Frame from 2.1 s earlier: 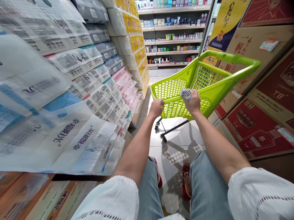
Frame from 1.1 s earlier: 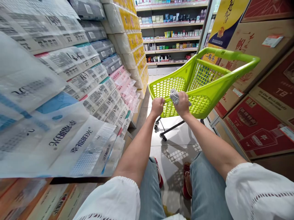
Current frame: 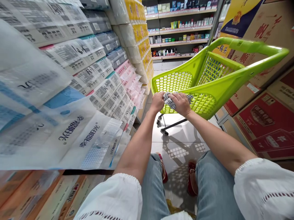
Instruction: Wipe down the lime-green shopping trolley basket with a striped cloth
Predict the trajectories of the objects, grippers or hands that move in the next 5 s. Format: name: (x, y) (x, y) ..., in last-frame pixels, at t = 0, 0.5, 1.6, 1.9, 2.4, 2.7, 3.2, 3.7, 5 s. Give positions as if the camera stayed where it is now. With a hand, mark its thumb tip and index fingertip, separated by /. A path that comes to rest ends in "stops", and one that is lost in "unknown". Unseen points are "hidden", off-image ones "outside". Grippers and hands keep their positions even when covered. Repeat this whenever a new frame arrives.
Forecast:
lime-green shopping trolley: (200, 89) (197, 89) (197, 87) (196, 87) (196, 84) (195, 83) (193, 87) stops
grey and white striped cloth: (175, 100) (177, 109) (177, 94) (179, 108) (185, 96) (183, 94) (182, 108) (176, 99) (183, 106)
left hand: (164, 96)/(166, 99) (164, 95)/(165, 98) (162, 96)/(164, 98) (162, 95)/(163, 96) (169, 103)/(170, 102) (170, 102)/(171, 102) (167, 101)/(168, 101) (163, 102)/(164, 104) (168, 103)/(169, 102)
right hand: (172, 102)/(170, 96) (169, 111)/(167, 112) (169, 95)/(167, 92) (171, 110)/(170, 111) (178, 96)/(178, 92) (177, 95)/(175, 92) (173, 112)/(172, 112) (169, 101)/(168, 99) (174, 108)/(173, 108)

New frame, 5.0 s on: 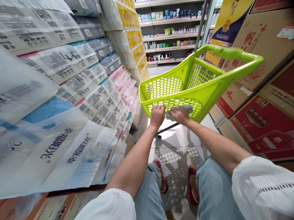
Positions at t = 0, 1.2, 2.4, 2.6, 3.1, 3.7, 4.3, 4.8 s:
grey and white striped cloth: (181, 111) (182, 97) (178, 110) (180, 115) (178, 102) (185, 101) (186, 111) (185, 96)
left hand: (165, 109)/(166, 108) (166, 106)/(166, 106) (163, 107)/(163, 107) (164, 106)/(164, 105) (162, 105)/(162, 106) (166, 108)/(165, 106) (170, 105)/(171, 105) (169, 104)/(169, 106)
right hand: (171, 114)/(170, 113) (177, 105)/(175, 96) (171, 114)/(167, 111) (172, 119)/(168, 118) (171, 105)/(169, 100) (177, 105)/(174, 100) (177, 113)/(175, 109) (177, 99)/(176, 92)

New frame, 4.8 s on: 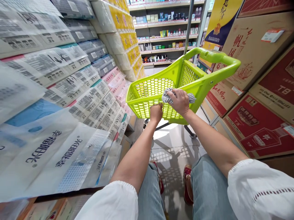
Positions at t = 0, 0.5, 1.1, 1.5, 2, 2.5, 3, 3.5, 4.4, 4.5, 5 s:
lime-green shopping trolley: (176, 92) (174, 93) (174, 93) (175, 94) (171, 92) (169, 93) (169, 93) (167, 92) stops
grey and white striped cloth: (176, 97) (177, 114) (175, 109) (174, 108) (166, 97) (186, 92) (171, 98) (176, 101) (176, 102) (176, 102) (194, 99)
left hand: (162, 106)/(162, 107) (161, 105)/(161, 106) (160, 105)/(161, 107) (160, 106)/(161, 107) (153, 97)/(154, 95) (154, 95)/(155, 98) (153, 97)/(155, 99) (162, 90)/(164, 94) stops
right hand: (169, 100)/(167, 94) (169, 116)/(165, 115) (168, 113)/(165, 110) (167, 110)/(164, 108) (157, 97)/(156, 89) (177, 91)/(178, 81) (163, 99)/(160, 91) (166, 104)/(164, 98) (166, 103)/(166, 97) (165, 103)/(164, 98) (184, 99)/(185, 92)

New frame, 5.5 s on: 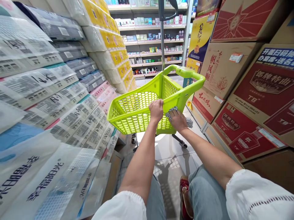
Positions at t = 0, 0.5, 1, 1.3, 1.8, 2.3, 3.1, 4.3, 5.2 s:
grey and white striped cloth: (178, 117) (179, 111) (178, 100) (178, 100) (183, 99) (188, 100) (179, 113) (184, 96) (199, 93)
left hand: (162, 101)/(164, 104) (162, 101)/(163, 104) (163, 99)/(164, 101) (165, 100)/(166, 104) (166, 101)/(167, 106) (165, 98)/(164, 102) (169, 97)/(168, 95) (169, 95)/(169, 101) (166, 95)/(165, 103)
right hand: (169, 118)/(170, 114) (170, 112)/(171, 105) (170, 103)/(171, 96) (168, 101)/(169, 94) (172, 100)/(174, 93) (181, 100)/(183, 91) (171, 116)/(170, 110) (173, 97)/(173, 89) (188, 93)/(189, 84)

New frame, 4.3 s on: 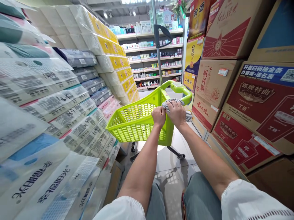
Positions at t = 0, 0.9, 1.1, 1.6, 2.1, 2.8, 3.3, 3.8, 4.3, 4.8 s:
lime-green shopping trolley: (149, 117) (147, 118) (147, 118) (145, 118) (147, 119) (149, 117) (151, 115) (154, 112) (158, 113) (158, 116)
grey and white striped cloth: (176, 108) (188, 105) (187, 106) (190, 106) (188, 108) (190, 107) (190, 104) (187, 106) (190, 101) (183, 107)
left hand: (163, 107)/(164, 112) (161, 107)/(160, 114) (158, 108)/(159, 114) (175, 102)/(176, 109) (175, 105)/(175, 110) (175, 105)/(175, 110) (171, 104)/(171, 112) (176, 100)/(177, 106) (175, 101)/(176, 110) (174, 101)/(175, 110)
right hand: (166, 109)/(167, 102) (178, 105)/(180, 98) (174, 106)/(175, 99) (178, 105)/(179, 99) (177, 109)/(177, 103) (179, 111)/(177, 104) (187, 100)/(186, 98) (184, 103)/(182, 99) (186, 100)/(186, 97) (180, 106)/(180, 100)

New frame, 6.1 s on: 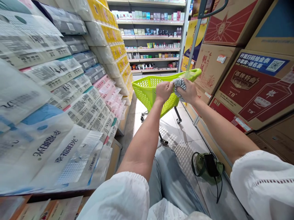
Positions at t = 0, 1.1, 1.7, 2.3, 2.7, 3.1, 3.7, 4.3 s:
lime-green shopping trolley: (157, 95) (159, 96) (158, 98) (158, 96) (158, 96) (156, 97) (152, 100) (152, 100)
grey and white striped cloth: (181, 87) (170, 85) (165, 86) (175, 83) (167, 84) (169, 85) (159, 84) (158, 84)
left hand: (172, 82)/(171, 91) (159, 82)/(157, 89) (155, 83)/(152, 89) (154, 81)/(151, 88) (153, 81)/(150, 89) (144, 82)/(143, 91) (146, 82)/(145, 87) (146, 81)/(145, 88)
right hand: (179, 87)/(177, 81) (163, 84)/(163, 80) (157, 85)/(159, 82) (168, 79)/(169, 79) (161, 82)/(162, 80) (162, 81)/(164, 80) (150, 82)/(152, 80) (149, 82)/(151, 80)

